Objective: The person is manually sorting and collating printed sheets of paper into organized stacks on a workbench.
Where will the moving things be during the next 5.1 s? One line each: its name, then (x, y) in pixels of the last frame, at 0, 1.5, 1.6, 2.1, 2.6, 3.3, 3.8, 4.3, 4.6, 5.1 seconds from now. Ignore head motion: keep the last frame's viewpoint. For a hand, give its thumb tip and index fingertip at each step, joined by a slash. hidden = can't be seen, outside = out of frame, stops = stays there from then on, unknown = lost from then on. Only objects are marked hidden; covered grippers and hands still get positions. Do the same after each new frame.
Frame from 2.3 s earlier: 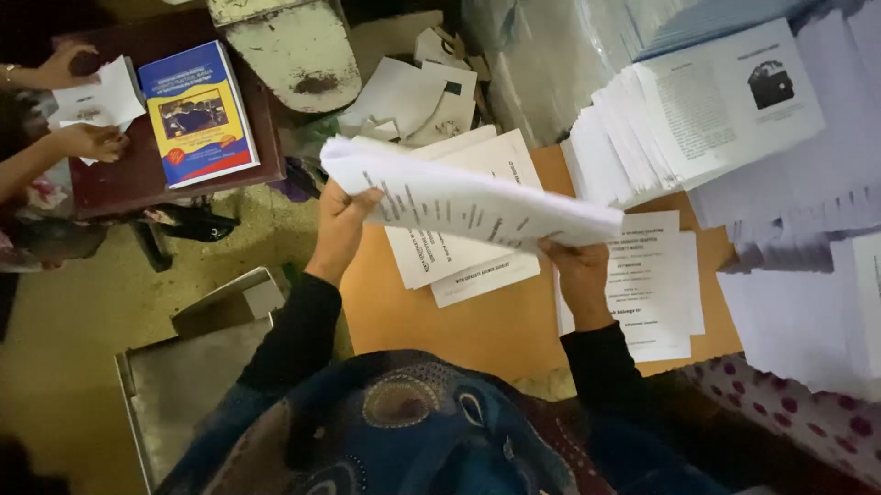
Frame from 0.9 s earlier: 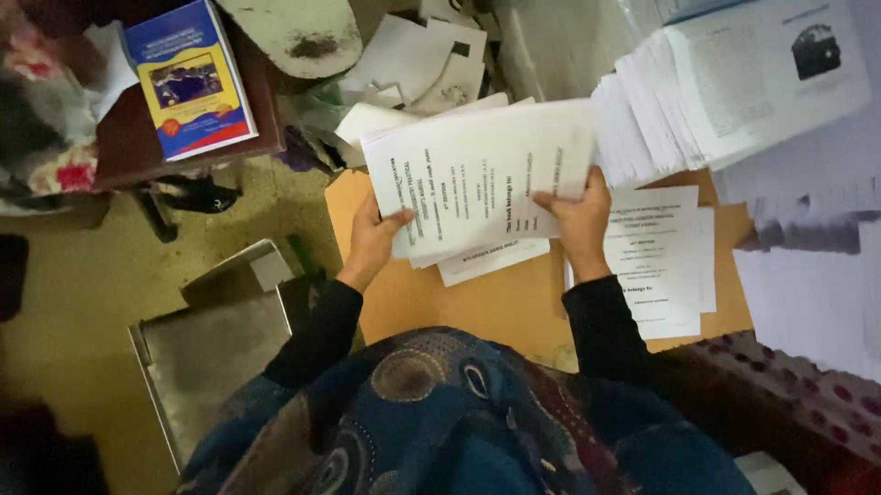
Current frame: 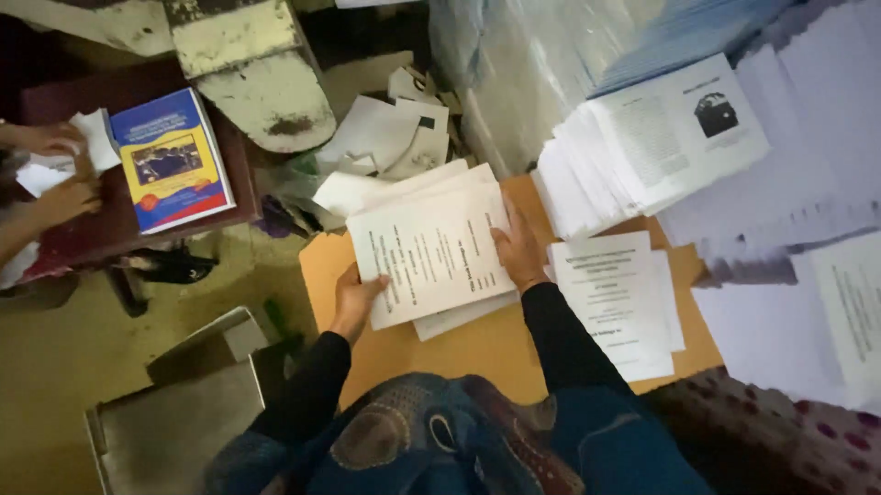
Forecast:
bundle of printed sheets: (432, 253) (629, 306) (630, 305) (624, 305) (615, 306) (605, 310) stops
bundle of printed sheets: (436, 244) (436, 244) (436, 244) (436, 244) (436, 244) (435, 234) (457, 219) (410, 264) (440, 263) (430, 227)
left hand: (396, 279)/(380, 261) (579, 327)/(570, 319) (582, 325)/(573, 316) (575, 327)/(560, 317) (559, 327)/(541, 312) (430, 309)/(434, 261) (394, 264)/(396, 244) (403, 321)/(370, 301) (410, 322)/(405, 290) (385, 269)/(365, 233)
right hand: (495, 230)/(506, 193) (682, 320)/(690, 311) (683, 320)/(690, 308) (673, 316)/(680, 308) (670, 315)/(683, 310) (555, 321)/(553, 302) (476, 317)/(473, 300) (447, 304)/(461, 302) (426, 288)/(448, 265) (464, 257)/(482, 219)

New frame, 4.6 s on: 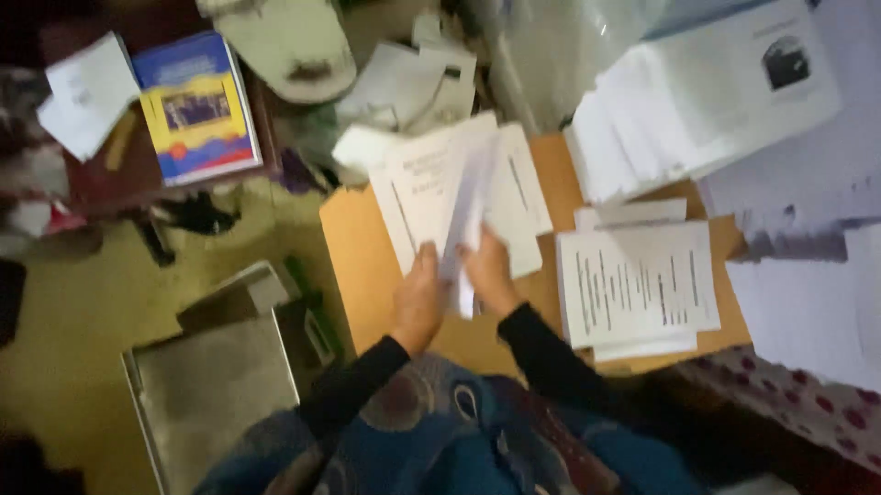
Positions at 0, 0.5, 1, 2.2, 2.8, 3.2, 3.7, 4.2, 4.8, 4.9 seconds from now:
bundle of printed sheets: (468, 220) (461, 180) (478, 203) (453, 209) (477, 205) (480, 206) (481, 210) (447, 217) (456, 217) (456, 212)
left hand: (436, 278)/(432, 246) (415, 221)/(395, 183) (427, 225)/(424, 207) (381, 206)/(342, 163) (397, 202)/(379, 187) (411, 206)/(390, 200) (402, 217)/(395, 205) (421, 240)/(398, 216) (421, 244)/(402, 223) (420, 239)/(404, 220)
right hand: (453, 245)/(476, 223) (497, 213)/(518, 174) (497, 221)/(509, 196) (502, 243)/(518, 220) (535, 210)/(559, 189) (520, 208)/(543, 201) (528, 215)/(543, 209) (472, 208)/(517, 158) (517, 188)/(533, 150) (517, 192)/(541, 152)

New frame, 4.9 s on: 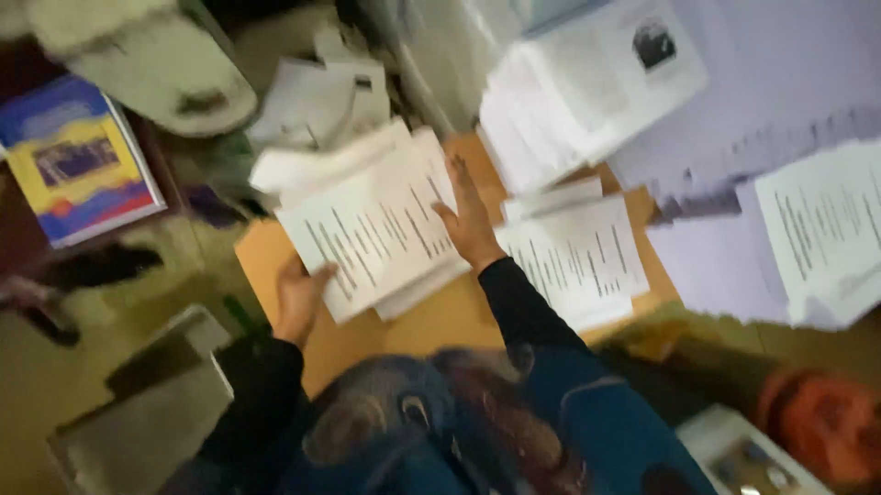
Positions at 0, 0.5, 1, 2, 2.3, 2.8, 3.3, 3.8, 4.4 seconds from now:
bundle of printed sheets: (374, 231) (463, 317) (603, 316) (584, 262) (584, 262) (574, 261) stops
bundle of printed sheets: (420, 289) (420, 289) (420, 289) (420, 289) (420, 289) (420, 289) (384, 217) (388, 215) (380, 238)
left hand: (340, 266)/(321, 249) (412, 318)/(402, 292) (506, 251)/(521, 253) (510, 307)/(530, 289) (510, 307)/(529, 290) (426, 302)/(427, 279) (358, 267)/(336, 264) (350, 193)/(328, 187) (346, 288)/(356, 288)
right hand: (431, 201)/(447, 159) (524, 338)/(525, 313) (615, 377)/(624, 355) (595, 321)/(605, 312) (597, 320)/(601, 314) (587, 349)/(581, 355) (450, 246)/(454, 215) (448, 253)/(454, 218) (485, 242)/(445, 246)

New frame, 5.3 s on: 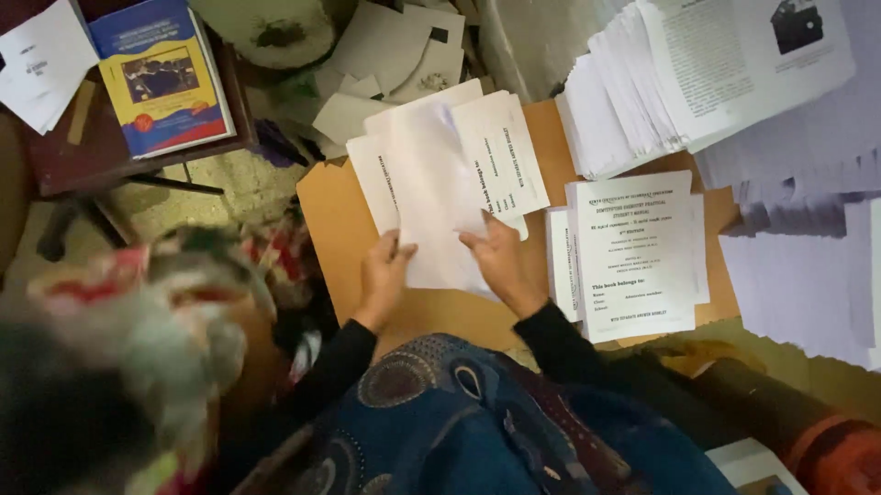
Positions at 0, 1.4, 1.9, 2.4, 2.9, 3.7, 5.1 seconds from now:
bundle of printed sheets: (438, 199) (480, 139) (445, 187) (439, 166) (442, 160) (448, 167) (424, 184)
left hand: (420, 246)/(410, 230) (413, 185)/(407, 180) (427, 248)/(438, 220) (358, 187)/(337, 154) (380, 184)/(353, 178) (369, 187)/(357, 188) (386, 211)/(359, 200)
right hand: (460, 233)/(467, 215) (516, 198)/(529, 171) (493, 219)/(494, 206) (514, 182)/(520, 153) (496, 170)/(524, 159) (499, 173)/(506, 156) (476, 144)/(484, 108)

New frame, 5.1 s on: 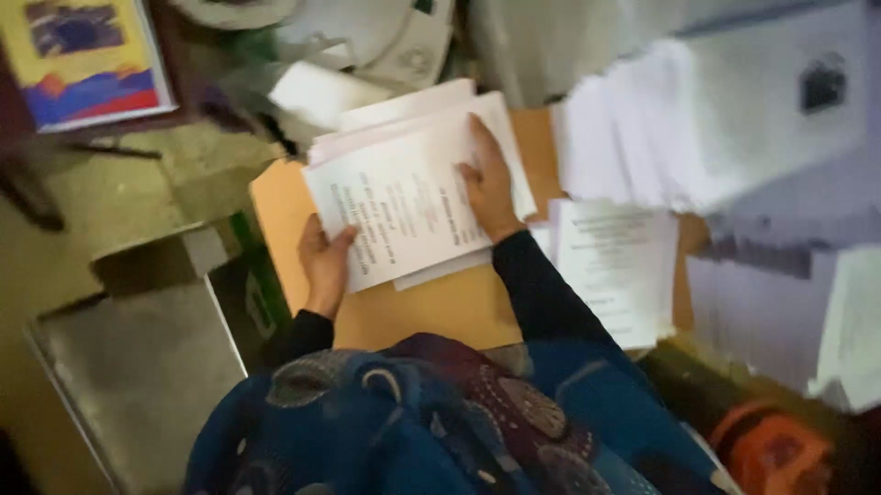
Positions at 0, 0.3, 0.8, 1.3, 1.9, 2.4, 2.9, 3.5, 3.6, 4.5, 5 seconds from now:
bundle of printed sheets: (402, 203) (411, 221) (528, 316) (621, 297) (624, 295) (623, 292) (624, 296) (614, 300) stops
bundle of printed sheets: (428, 191) (428, 191) (428, 191) (428, 191) (428, 191) (428, 191) (428, 191) (428, 182) (427, 177) (388, 180) (372, 185)
left hand: (358, 227)/(326, 211) (361, 244)/(343, 234) (469, 326)/(456, 302) (567, 309)/(552, 283) (583, 312)/(563, 293) (577, 311)/(556, 293) (465, 301)/(465, 278) (397, 259)/(410, 229) (396, 258)/(410, 228) (361, 251)/(330, 222) (344, 240)/(339, 224)
right hand: (461, 160)/(473, 121) (474, 193)/(513, 155) (594, 326)/(611, 305) (681, 305)/(692, 298) (680, 294)/(686, 285) (675, 290)/(685, 281) (693, 306)/(707, 298) (529, 317)/(533, 301) (508, 319)/(512, 302) (427, 266)/(443, 252) (415, 222)/(419, 192)

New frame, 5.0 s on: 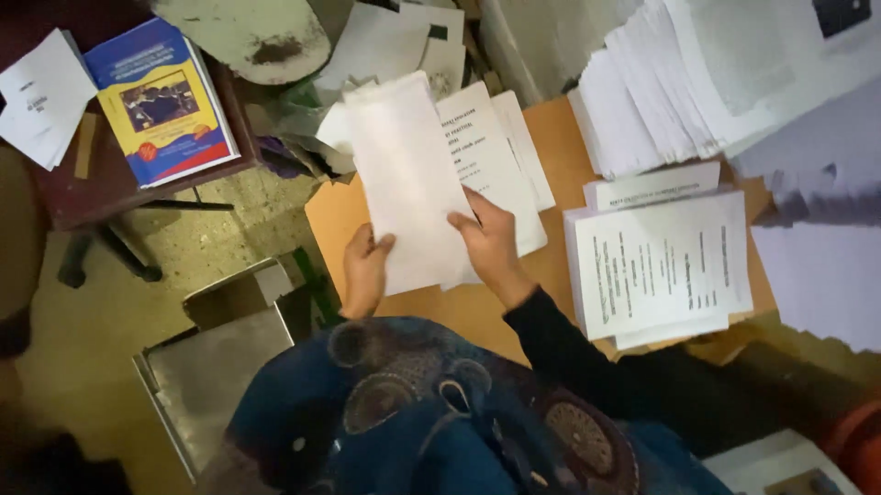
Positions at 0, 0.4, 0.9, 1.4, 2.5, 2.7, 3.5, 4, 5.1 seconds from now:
bundle of printed sheets: (409, 186) (431, 171) (450, 203) (455, 163) (456, 213) (475, 202) (457, 191) (452, 211) (607, 325)
left hand: (390, 241)/(384, 228) (394, 217)/(346, 158) (404, 223)/(391, 201) (395, 207)/(373, 184) (369, 214)/(354, 208) (392, 209)/(370, 199) (405, 228)/(374, 203) (406, 236)/(385, 214) (544, 318)/(529, 290)
right hand: (449, 209)/(450, 182) (478, 214)/(495, 170) (462, 220)/(486, 201) (489, 209)/(511, 187) (520, 217)/(547, 194) (518, 202)/(547, 192) (517, 194)/(555, 168) (414, 226)/(398, 196) (678, 345)/(687, 326)

